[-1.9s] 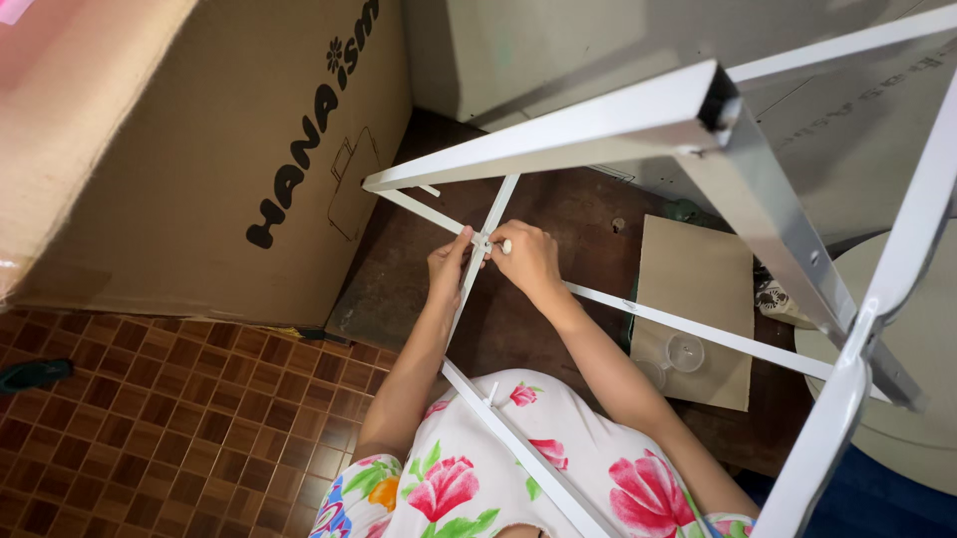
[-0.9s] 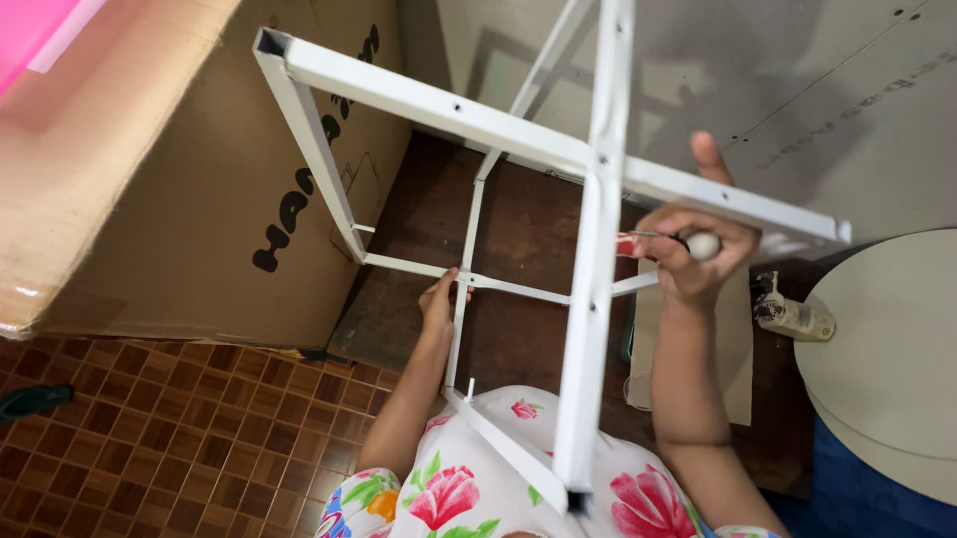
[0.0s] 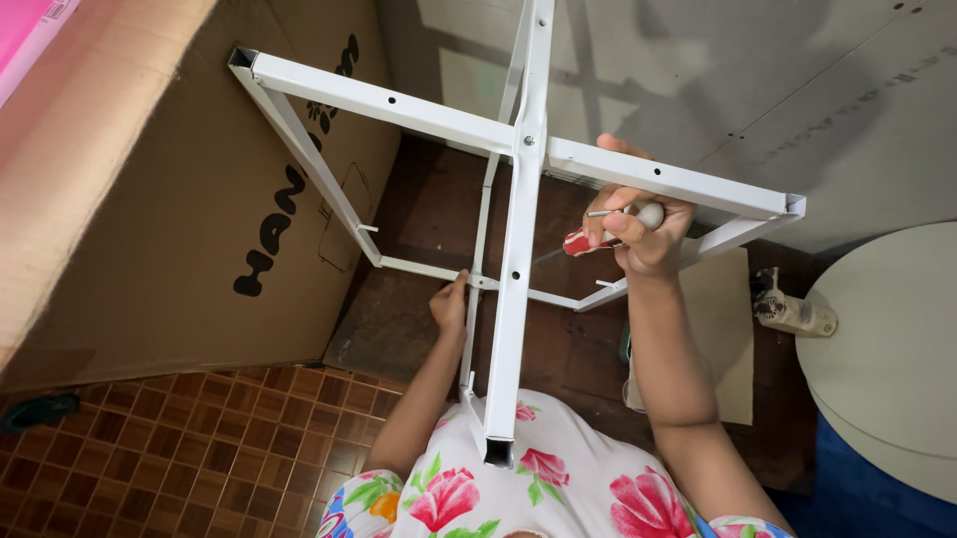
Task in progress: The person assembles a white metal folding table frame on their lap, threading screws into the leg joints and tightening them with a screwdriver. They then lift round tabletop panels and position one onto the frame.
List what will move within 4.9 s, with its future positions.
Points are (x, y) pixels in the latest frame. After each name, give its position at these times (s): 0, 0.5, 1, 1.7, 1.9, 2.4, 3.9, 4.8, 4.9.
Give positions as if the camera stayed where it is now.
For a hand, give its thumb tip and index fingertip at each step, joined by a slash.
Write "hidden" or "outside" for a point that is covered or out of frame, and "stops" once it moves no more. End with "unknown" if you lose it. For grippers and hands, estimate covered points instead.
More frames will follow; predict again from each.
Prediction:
white metal frame with raised centre notch: (523, 202) (527, 195) (549, 188) stops
white rectangular metal frame with black feet: (486, 134) (491, 130) (518, 105) stops
red and white screwdriver: (580, 242) (582, 244) (597, 296) (722, 425) (741, 430) (769, 454) (802, 489) (769, 450) (766, 430)
small silver screw: (601, 214) (590, 208) (589, 254) (708, 365) (721, 371) (714, 397) hidden hidden hidden
small clear plastic cup with hinged lid: (685, 355) (685, 355) (685, 355) (685, 355) (685, 355) (683, 353) (729, 340) (726, 324) (726, 324)
left hand: (465, 272)/(471, 285) (458, 283)/(458, 286) (413, 304)/(402, 294) (537, 396)/(526, 402) (638, 360)/(642, 350) (669, 355)/(683, 348) (719, 354)/(735, 312) (653, 376)/(645, 336) (623, 378)/(615, 346)
right hand: (611, 217)/(613, 207) (600, 212)/(601, 205) (599, 257)/(598, 254) (718, 367)/(713, 364) (730, 375)/(725, 370) (720, 398)/(716, 391) (759, 420)/(770, 400) (768, 415)/(767, 391) (777, 395)/(773, 381)

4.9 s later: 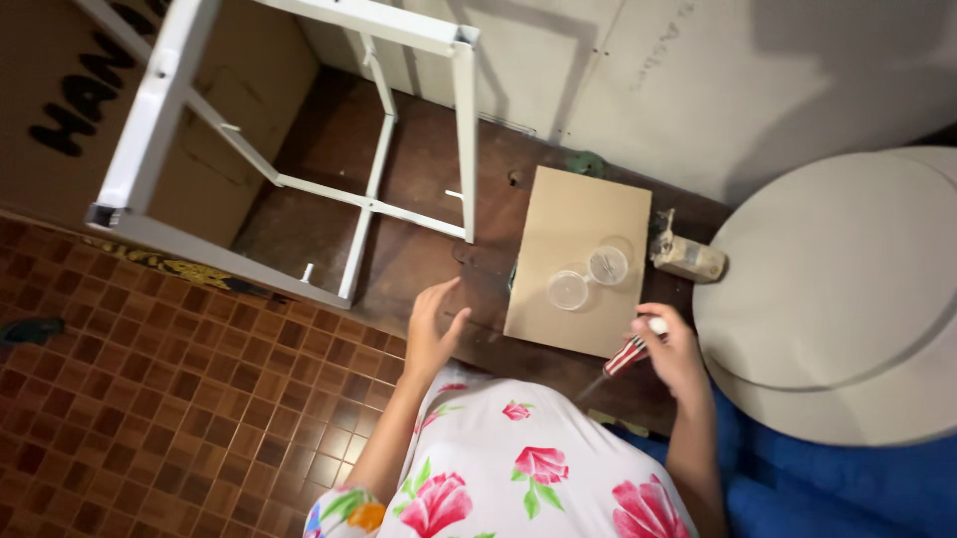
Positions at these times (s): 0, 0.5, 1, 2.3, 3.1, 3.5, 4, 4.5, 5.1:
white metal frame with raised centre notch: (149, 105) (149, 105) (149, 105) (149, 105) outside outside outside outside (20, 40)
white rectangular metal frame with black feet: (314, 4) (314, 4) (314, 4) (314, 4) (300, 26) (304, 21) (235, 18) (250, 67) (238, 77)
red and white screwdriver: (622, 357) (636, 305) (645, 330) (452, 308) stops
left hand: (467, 309)/(457, 278) (192, 336)/(183, 332) unknown
right hand: (640, 325)/(639, 312) (660, 322)/(646, 308) (653, 349)/(661, 346) (349, 135)/(354, 89) (113, 251)/(181, 201) (167, 251)/(234, 203) (187, 250)/(270, 208) (200, 278)/(276, 230) (399, 208)/(388, 224)

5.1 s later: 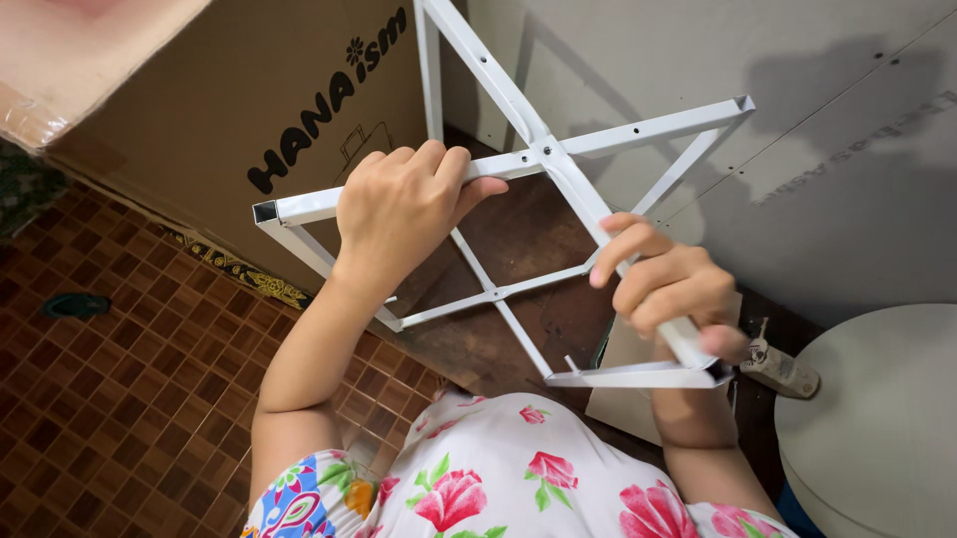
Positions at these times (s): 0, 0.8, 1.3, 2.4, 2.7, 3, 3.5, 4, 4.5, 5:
white metal frame with raised centre notch: (561, 167) (567, 153) (503, 178) (526, 105) (513, 112) (513, 156) (432, 124) (459, 132) (491, 152) (519, 127)
white rectangular metal frame with black feet: (511, 164) (516, 154) (467, 192) (491, 119) (480, 131) (480, 163) (477, 131) (500, 154) (534, 184) (558, 166)
left hand: (505, 180)/(445, 181) (506, 183)/(435, 196) (473, 208)/(399, 225) (496, 144)/(446, 123) (550, 258)/(625, 204) (651, 378)/(644, 370) (429, 327)/(380, 278) (280, 281)/(295, 233) (228, 187)/(283, 160) (286, 194)/(320, 163)
right hand: (735, 343)/(648, 331) (742, 329)/(755, 283) (707, 314)/(709, 274) (692, 310)/(669, 263) (691, 109)/(715, 73) (660, 118)/(646, 113) (643, 187)/(628, 192) (676, 259)/(647, 263) (724, 301)/(688, 295) (706, 336)/(682, 329)

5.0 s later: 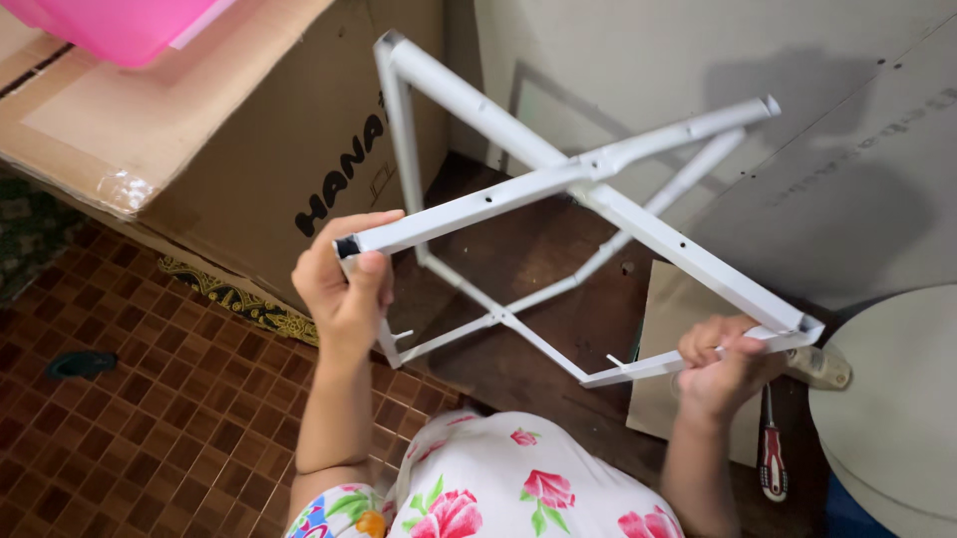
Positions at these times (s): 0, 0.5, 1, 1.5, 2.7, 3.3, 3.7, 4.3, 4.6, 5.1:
white metal frame with raised centre notch: (568, 173) (572, 188) (582, 166) (604, 170) (469, 114) (382, 56) (380, 43) (385, 52) (378, 46) (378, 46)
white rectangular metal frame with black feet: (613, 206) (610, 215) (618, 195) (623, 205) (928, 281) (926, 323) (921, 348) (940, 342) outside outside
left hand: (372, 251)/(391, 220) (381, 275)/(391, 241) (429, 283)/(425, 252) (456, 294)/(447, 261) (335, 271)/(334, 242) (287, 203)/(290, 190) (277, 180)/(282, 166) (342, 235)/(282, 218) (353, 303)/(286, 301) (525, 271)/(534, 266)
right hand: (757, 351)/(728, 345) (726, 377)/(713, 378) (708, 369)/(689, 374) (730, 346)/(696, 344) outside outside outside outside outside outside

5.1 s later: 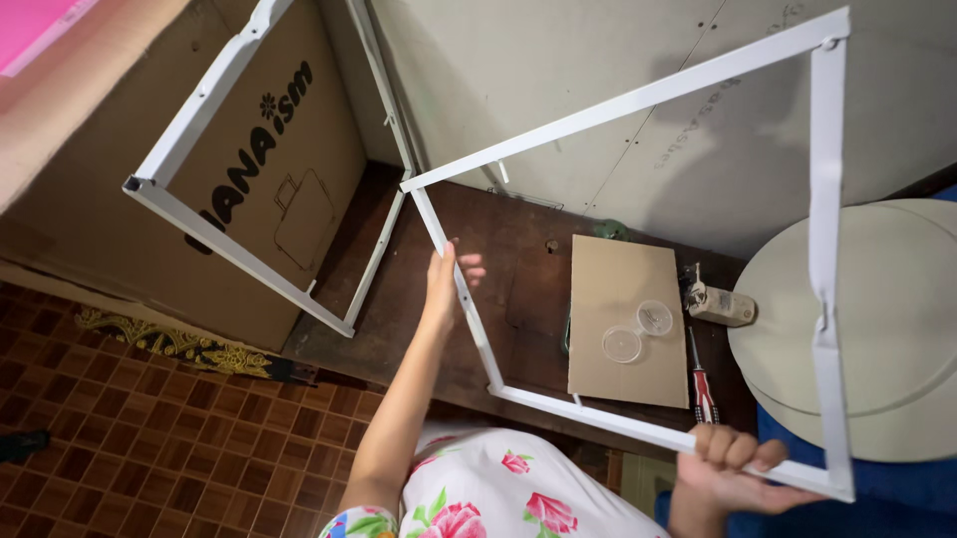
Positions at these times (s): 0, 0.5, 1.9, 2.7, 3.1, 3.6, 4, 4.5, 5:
white rectangular metal frame with black feet: (825, 306) (653, 253) (507, 259) (465, 231) (485, 220) (481, 223) (479, 209) (474, 202) (473, 192)
small black foot cap: hidden hidden (382, 27) (389, 49) (402, 47) (402, 42) (403, 28) (409, 18) (414, 20)
left hand: (443, 243)/(453, 238) (422, 126)/(436, 132) (511, 301)/(516, 269) (410, 71)/(412, 60) (426, 53)/(432, 60) (428, 64)/(428, 71) (413, 43)/(409, 3) (421, 19)/(409, 15) (422, 8)/outside
right hand: (823, 496)/(745, 477) (624, 410)/(593, 386) (609, 369)/(606, 358) (431, 46)/(456, 65) (394, 20)/(433, 41) (390, 30)/(424, 50) (414, 106)/(419, 130) (470, 163)/(456, 202) (476, 154)/(458, 190)

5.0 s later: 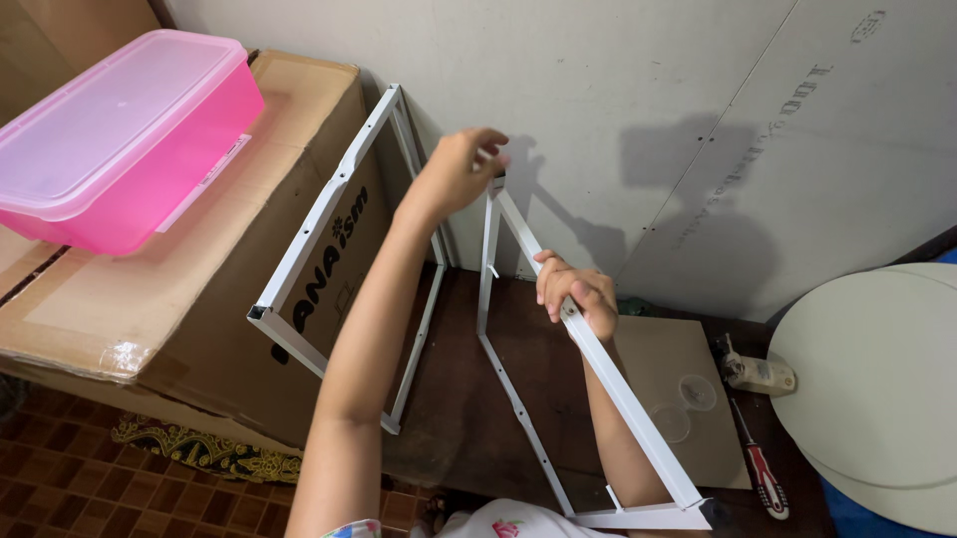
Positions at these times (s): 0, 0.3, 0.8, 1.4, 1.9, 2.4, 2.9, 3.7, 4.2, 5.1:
white rectangular metal frame with black feet: (574, 315) (551, 327) (562, 319) (563, 320) stops
left hand: (506, 162)/(502, 140) (507, 204)/(512, 199) (508, 198)/(500, 205) (507, 199)/(497, 208) (507, 201)/(500, 208) stops
right hand: (578, 284)/(556, 313) (523, 228)/(519, 232) (485, 165)/(471, 159) (483, 171)/(485, 168) (484, 180)/(478, 170) (485, 179)/(484, 172) (489, 183)/(481, 171) (488, 184)/(490, 173) (492, 184)/(483, 175) (511, 184)/(488, 180)

